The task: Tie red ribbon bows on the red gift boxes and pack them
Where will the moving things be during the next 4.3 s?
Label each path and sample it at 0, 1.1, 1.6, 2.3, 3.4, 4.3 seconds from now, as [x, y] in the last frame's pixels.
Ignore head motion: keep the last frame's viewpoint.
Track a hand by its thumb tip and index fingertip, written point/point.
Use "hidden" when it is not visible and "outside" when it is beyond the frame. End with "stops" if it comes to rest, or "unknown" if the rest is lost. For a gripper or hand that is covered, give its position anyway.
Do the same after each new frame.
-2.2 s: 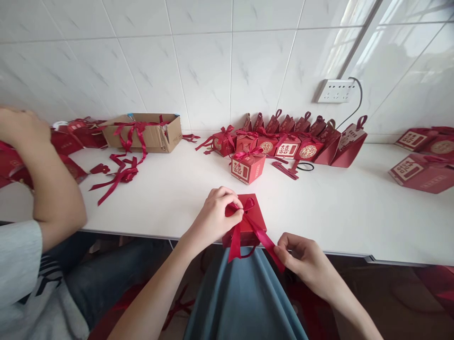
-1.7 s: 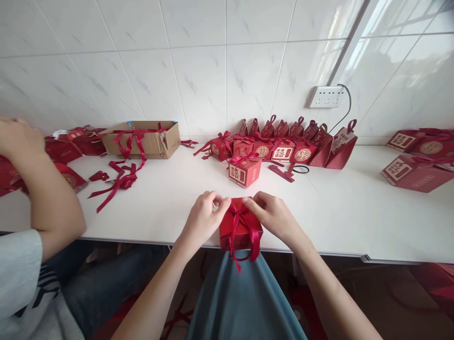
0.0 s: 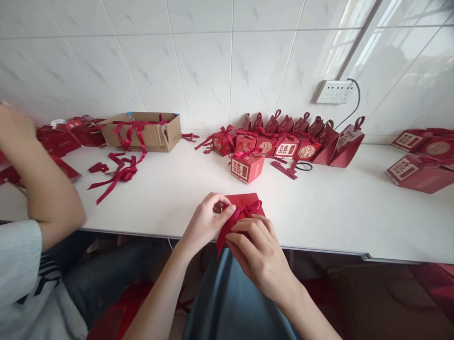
left hand: [233, 205]/[230, 208] [243, 209]/[245, 211] [243, 209]/[245, 210] [243, 209]/[243, 212] [243, 209]/[244, 212] [229, 195]/[222, 206]
right hand: [233, 239]/[226, 236] [253, 254]/[250, 257] [256, 199]/[252, 204] [254, 200]/[253, 206] [254, 201]/[257, 204] [264, 194]/[272, 209]

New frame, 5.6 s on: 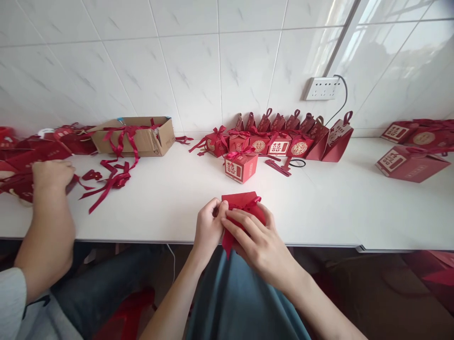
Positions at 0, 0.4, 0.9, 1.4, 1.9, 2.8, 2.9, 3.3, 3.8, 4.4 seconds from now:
red gift box with satin ribbon bow: [241, 215] [246, 217] [247, 219] [266, 219] [283, 228] [309, 226] [365, 223] outside outside outside
left hand: [227, 201]/[219, 217] [228, 200]/[220, 216] [232, 197]/[227, 209] [269, 240]/[277, 244] [291, 257]/[304, 264] [262, 200]/[259, 209] [279, 206]/[275, 203] [276, 234]/[291, 216] [265, 230]/[289, 217] [267, 228]/[290, 216]
right hand: [232, 245]/[223, 224] [247, 248]/[235, 245] [268, 255]/[276, 193] [264, 239]/[300, 197] [278, 244]/[332, 207] [309, 242]/[373, 211] [348, 246]/outside outside unknown

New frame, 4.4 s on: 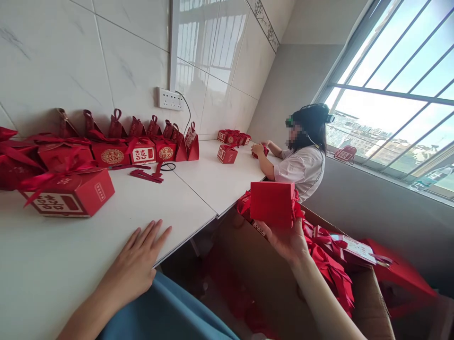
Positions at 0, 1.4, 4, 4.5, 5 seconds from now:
red gift box with satin ribbon bow: [272, 204] [382, 264] hidden hidden hidden
left hand: [146, 260]/[170, 229] [153, 261]/[167, 228] [145, 280]/[170, 233] [150, 276]/[171, 232] [89, 213]/[47, 188]
right hand: [302, 210]/[273, 201] [365, 272]/[408, 264] [254, 208]/[259, 190] [242, 170]/[247, 175] [202, 199]/[208, 205]

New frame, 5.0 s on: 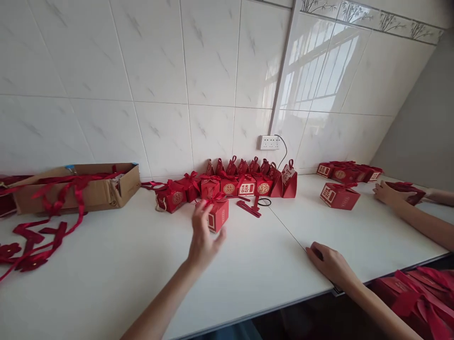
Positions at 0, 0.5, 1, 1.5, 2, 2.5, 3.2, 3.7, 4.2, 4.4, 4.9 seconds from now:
red gift box with double-happiness label and ribbon: [214, 213] [212, 214] [223, 222] [222, 222] [244, 237] [245, 250] [256, 252] [246, 246] [244, 255] [242, 260] [240, 263]
left hand: [225, 229]/[213, 208] [219, 222]/[195, 205] [225, 231]/[212, 211] [226, 232]/[213, 212] [216, 228]/[219, 224] [221, 225]/[221, 222] [183, 214]/[183, 222] [163, 210]/[154, 209] [237, 238]/[238, 235] [234, 240]/[236, 240] [239, 245]/[239, 243]
right hand: [306, 248]/[315, 259] [307, 247]/[317, 259] [304, 233]/[315, 215] [303, 235]/[305, 223] [257, 231]/[258, 214] [247, 253]/[247, 222] [300, 225]/[292, 233] [342, 225]/[334, 232] [256, 240]/[252, 235] [254, 244]/[253, 243] [249, 242]/[243, 242]

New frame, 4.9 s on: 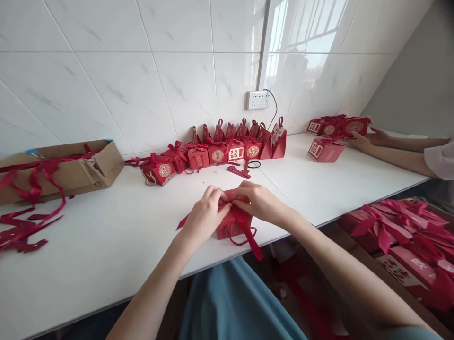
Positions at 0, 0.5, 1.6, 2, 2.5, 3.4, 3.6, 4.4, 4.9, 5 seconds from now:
red gift box with double-happiness label and ribbon: [233, 218] [234, 219] [233, 219] [234, 220] [231, 223] [230, 225] [229, 227] [227, 232] [230, 234] [231, 235]
left hand: [227, 203]/[227, 202] [228, 204]/[229, 206] [230, 204]/[230, 203] [225, 200]/[225, 203] [218, 195]/[219, 196] [165, 177]/[172, 185] [163, 177]/[169, 185] [174, 165]/[181, 167] [197, 146]/[202, 156] [199, 145]/[204, 157]
right hand: [237, 199]/[231, 200] [234, 202]/[235, 204] [236, 202]/[237, 204] [235, 205]/[241, 204] [235, 206]/[244, 203] [229, 197]/[237, 193] [235, 185]/[232, 181] [255, 149]/[253, 150] [238, 147]/[234, 138] [241, 145]/[234, 138]

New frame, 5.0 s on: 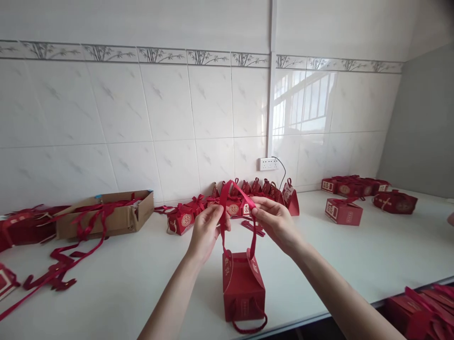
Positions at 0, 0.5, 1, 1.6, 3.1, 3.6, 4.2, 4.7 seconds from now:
left hand: [223, 206]/[225, 214] [230, 204]/[232, 210] [243, 210]/[248, 213] [236, 199]/[242, 203] [221, 212]/[228, 211] [198, 241]/[200, 246] [233, 268]/[227, 284] [228, 266]/[220, 286]
right hand: [252, 209]/[247, 202] [251, 203]/[250, 210] [240, 204]/[245, 201] [248, 210]/[255, 195] [258, 206]/[262, 202] [321, 248]/[331, 252] [272, 272]/[276, 290] [265, 264]/[274, 286]

